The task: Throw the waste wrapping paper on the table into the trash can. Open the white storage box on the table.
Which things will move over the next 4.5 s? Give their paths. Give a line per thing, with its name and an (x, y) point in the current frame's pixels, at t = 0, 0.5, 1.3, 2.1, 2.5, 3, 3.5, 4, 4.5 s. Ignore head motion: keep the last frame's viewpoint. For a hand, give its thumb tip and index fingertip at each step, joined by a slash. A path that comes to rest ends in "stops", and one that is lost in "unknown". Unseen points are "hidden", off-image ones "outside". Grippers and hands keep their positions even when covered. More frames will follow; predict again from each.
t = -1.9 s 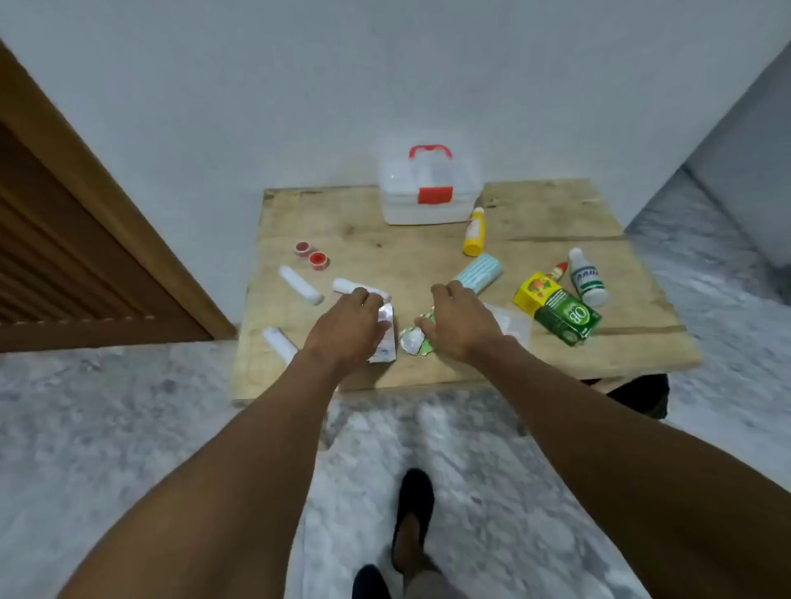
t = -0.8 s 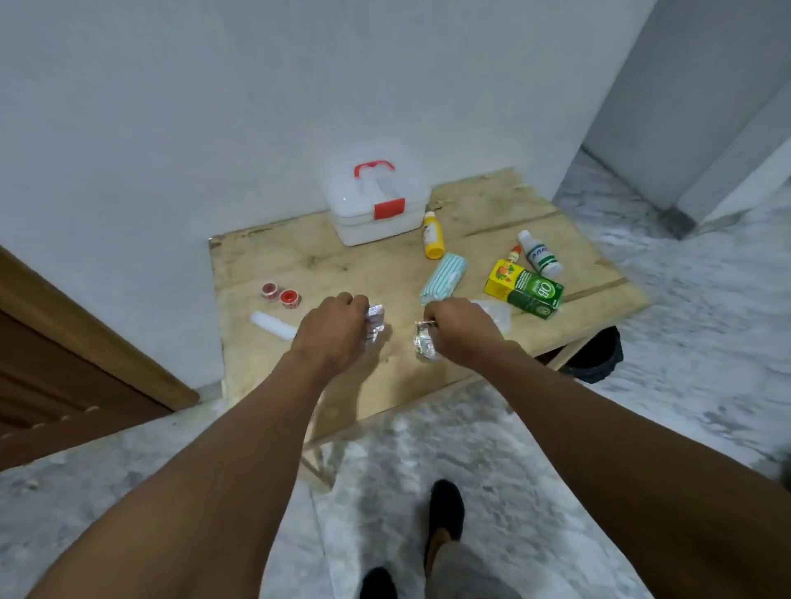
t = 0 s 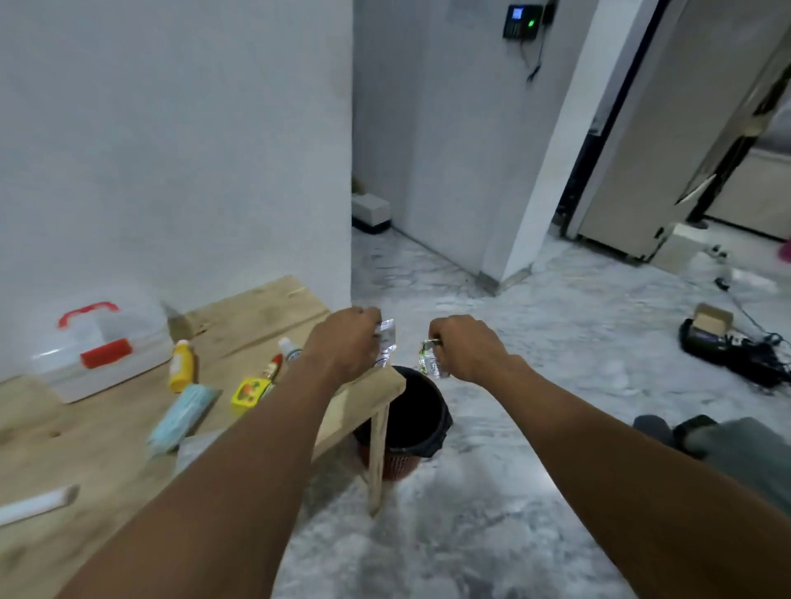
silver foil wrapper: (386, 341) (419, 327) (408, 396) (393, 430) (393, 438) (393, 438) (393, 438) hidden hidden
green and silver foil wrapper: (430, 358) (451, 326) (427, 380) (395, 429) (395, 429) (395, 429) (395, 429) hidden hidden
left hand: (372, 331)/(372, 324) (415, 308)/(411, 308) (401, 370)/(397, 367) (395, 425)/(390, 415) (386, 301)/(376, 299) (376, 188)/(361, 184) (348, 261)/(325, 260) (149, 425)/(108, 427) (18, 410)/outside
right hand: (445, 344)/(433, 339) (463, 303)/(459, 306) (430, 348)/(425, 351) (414, 395)/(404, 392) (398, 295)/(395, 293) (388, 187)/(385, 183) (368, 242)/(357, 232) (212, 362)/(207, 343) (114, 363)/(121, 346)

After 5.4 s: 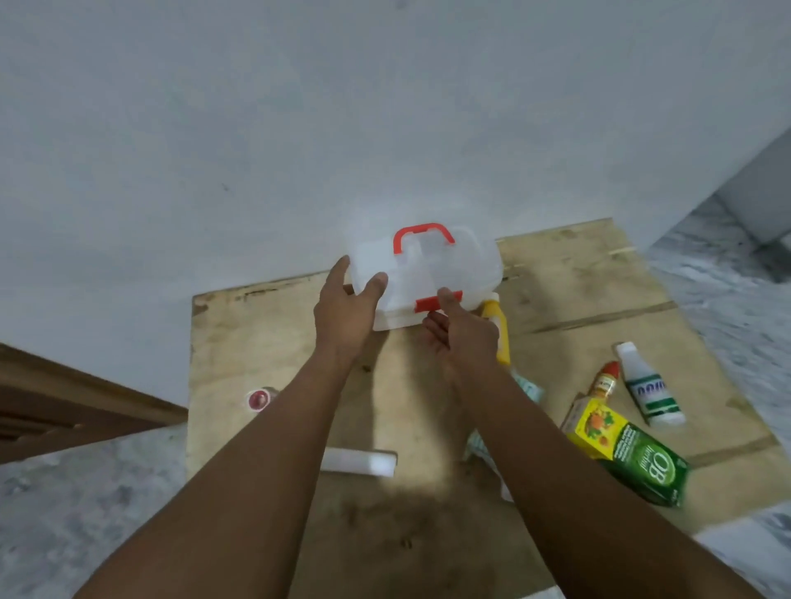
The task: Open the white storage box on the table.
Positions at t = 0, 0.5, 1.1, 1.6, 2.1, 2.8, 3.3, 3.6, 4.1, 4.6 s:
white storage box with clear lid and red handle: (425, 274) (424, 272) (425, 273) (430, 289) (434, 297) (428, 300) (437, 289) (438, 300) (439, 300) (436, 312)
left hand: (383, 274)/(348, 258) (387, 270)/(352, 255) (387, 273)/(353, 256) (389, 291)/(355, 273) (392, 301)/(356, 278) (428, 328)/(379, 291) (427, 332)/(367, 286) (429, 341)/(364, 297) (434, 340)/(364, 298) (425, 339)/(355, 298)
right hand: (438, 291)/(447, 304) (440, 288)/(445, 313) (447, 285)/(464, 267) (464, 295)/(464, 294) (465, 331)/(471, 317) (474, 287)/(472, 280) (483, 197)/(470, 173) (477, 148)/(478, 141) (476, 168)/(491, 129) (506, 268)/(525, 228)

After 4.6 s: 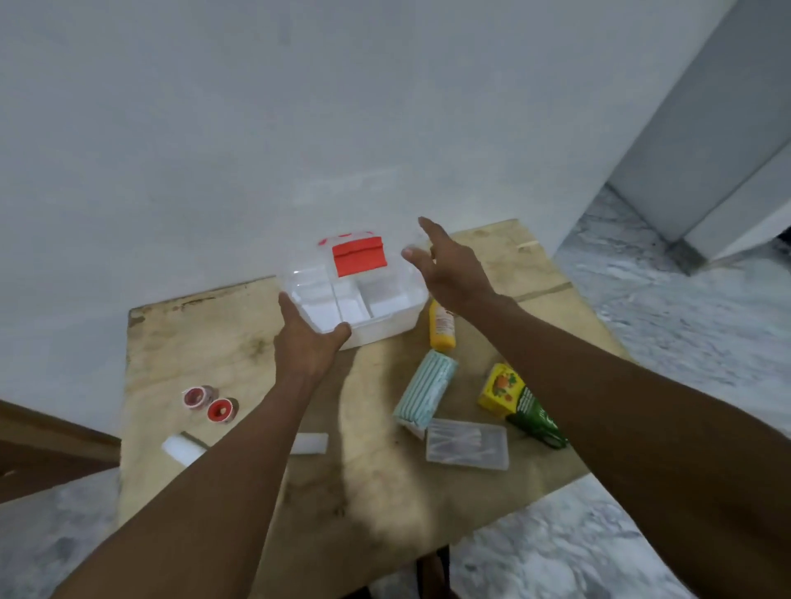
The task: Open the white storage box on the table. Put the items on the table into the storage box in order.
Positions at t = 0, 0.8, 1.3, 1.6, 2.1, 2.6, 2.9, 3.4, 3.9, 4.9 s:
green and yellow medicine carton: (523, 405) (523, 405) (523, 405) (517, 399) (518, 345) (404, 276) (368, 292) (360, 290) (368, 295) (368, 295)
left hand: (345, 322)/(281, 291) (364, 330)/(298, 289) (352, 335)/(306, 287) (351, 331)/(290, 286) (352, 331)/(293, 284) (351, 337)/(308, 287) (355, 333)/(310, 281) (351, 332)/(309, 277) (354, 334)/(311, 284) (349, 338)/(301, 295)
right hand: (404, 252)/(422, 221) (380, 190)/(402, 162) (462, 359)/(480, 327) (519, 425)/(535, 365) (510, 369)/(539, 325) (415, 276)/(422, 243) (386, 294)/(380, 273) (364, 306)/(365, 258) (401, 289)/(407, 260) (410, 365)/(434, 347)

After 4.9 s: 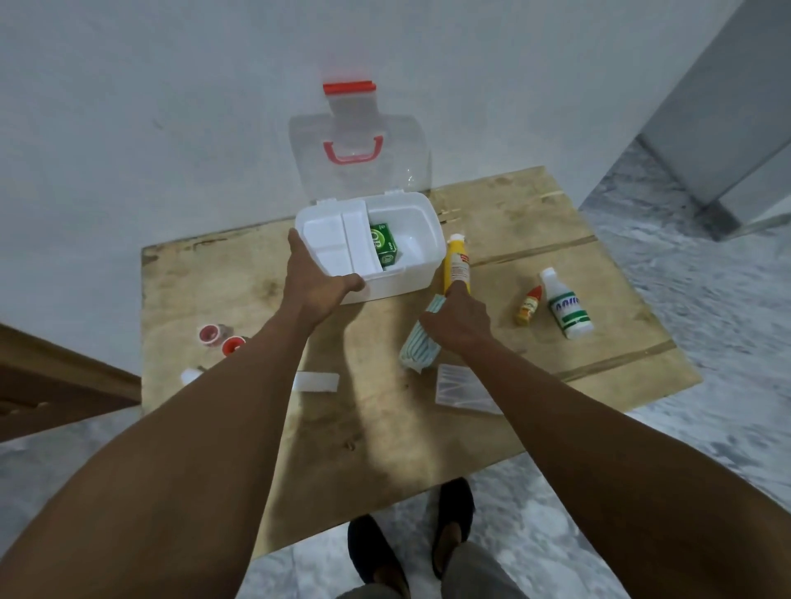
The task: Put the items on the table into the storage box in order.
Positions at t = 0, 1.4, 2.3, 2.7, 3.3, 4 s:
pack of teal face masks: (425, 336) (397, 244) (390, 258) stops
clear cotton swab case: (465, 389) (465, 389) (465, 389) (465, 389) (465, 389) (457, 346)
right hand: (423, 311)/(448, 294) (400, 227)/(418, 212) (378, 271)/(388, 256) (394, 250)/(400, 232) (466, 313)/(472, 307) (456, 372)/(461, 322)

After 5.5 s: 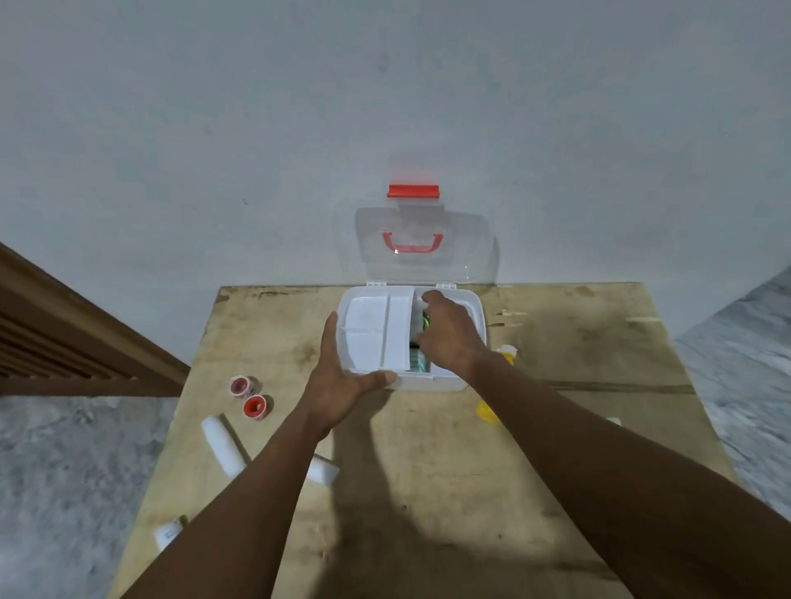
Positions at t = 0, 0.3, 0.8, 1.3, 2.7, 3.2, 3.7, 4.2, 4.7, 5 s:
yellow bottle with white cap: (494, 389) (494, 389) (494, 389) (494, 393) (456, 320) stops
white bottle with green label: (614, 422) (614, 422) (614, 422) (614, 422) (614, 422) (614, 422) (620, 410) (628, 395) (638, 376) (521, 334)
right hand: (425, 337)/(425, 297) (484, 330)/(481, 306) (499, 377)/(516, 360) (477, 374)/(513, 335) (447, 332)/(463, 300) (452, 332)/(469, 297) (556, 429)/(578, 405) (601, 443)/(617, 413) (625, 379)/(640, 351) (503, 327)/(534, 272)

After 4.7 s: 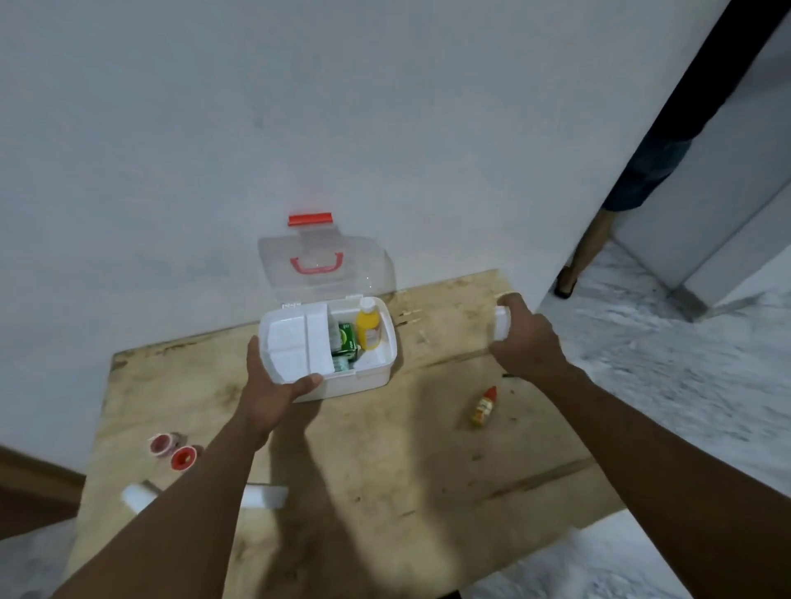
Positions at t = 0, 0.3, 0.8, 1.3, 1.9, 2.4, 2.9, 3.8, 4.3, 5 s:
white bottle with green label: (502, 325) (416, 307) (371, 325) (371, 334) stops
small bottle with red cap: (483, 406) (483, 406) (483, 406) (483, 406) (483, 406) (467, 374) (449, 338) (353, 342) (346, 346) (355, 357)
right hand: (495, 330)/(499, 308) (400, 308)/(411, 261) (363, 350)/(370, 310) (373, 346)/(377, 320) (399, 345)/(401, 323) (466, 407)/(476, 394) (443, 364)/(448, 318) (352, 341)/(354, 338) (351, 344)/(351, 341) (384, 351)/(391, 339)

